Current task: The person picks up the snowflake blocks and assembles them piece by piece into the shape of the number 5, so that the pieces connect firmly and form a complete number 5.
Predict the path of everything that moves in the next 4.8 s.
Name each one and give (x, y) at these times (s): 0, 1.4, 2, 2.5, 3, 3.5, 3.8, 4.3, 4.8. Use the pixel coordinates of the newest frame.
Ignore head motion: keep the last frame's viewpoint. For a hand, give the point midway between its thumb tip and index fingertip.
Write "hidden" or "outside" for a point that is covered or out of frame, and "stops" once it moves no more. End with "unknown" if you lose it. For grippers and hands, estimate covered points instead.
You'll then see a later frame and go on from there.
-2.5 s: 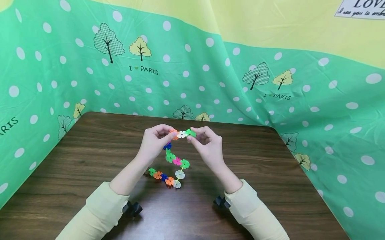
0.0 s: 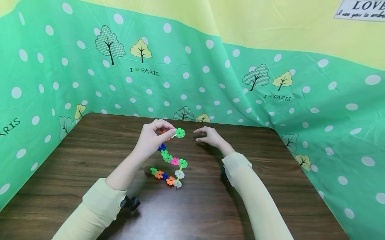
brown snowflake block: hidden (200, 139) (201, 134) (197, 134) (190, 134) (187, 136) stops
right hand: (200, 136) (205, 137) (208, 133) (204, 134) (199, 137) (193, 134) (191, 134) stops

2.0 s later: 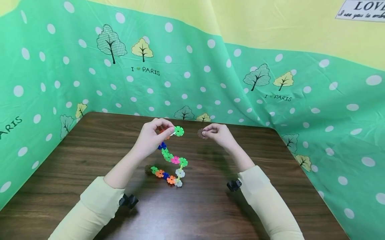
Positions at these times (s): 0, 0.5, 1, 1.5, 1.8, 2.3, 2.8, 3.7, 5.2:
multicolored snowflake block chain: (169, 157) (169, 158) (170, 157) (169, 157) (169, 158) (169, 157) (169, 158) (170, 159) (188, 150)
green snowflake block: (179, 131) (179, 132) (179, 132) (179, 132) (179, 132) (179, 132) (180, 133) (177, 133) (163, 132)
brown snowflake block: (202, 133) (198, 134) (191, 134) (188, 135) (187, 135) (187, 134) (186, 136) (185, 136) (168, 126)
left hand: (179, 129) (181, 128) (181, 129) (181, 130) (181, 131) (182, 131) (183, 132) (180, 131) (165, 131)
right hand: (208, 133) (206, 133) (200, 137) (195, 133) (192, 133) (193, 133) (191, 135) (194, 169) (211, 140)

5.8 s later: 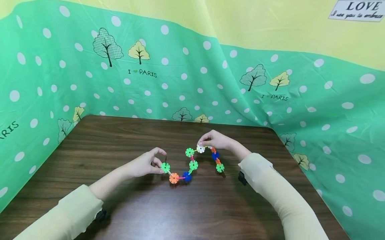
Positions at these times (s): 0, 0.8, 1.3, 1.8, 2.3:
green snowflake block: (165, 167) (164, 183) (165, 185) (175, 193) (182, 191)
brown snowflake block: (165, 159) (161, 175) (162, 177) (169, 187) (175, 189)
left hand: (170, 165) (167, 178) (167, 177) (173, 186) (177, 190)
right hand: (204, 146) (205, 148) (220, 163) (208, 147) (195, 141)

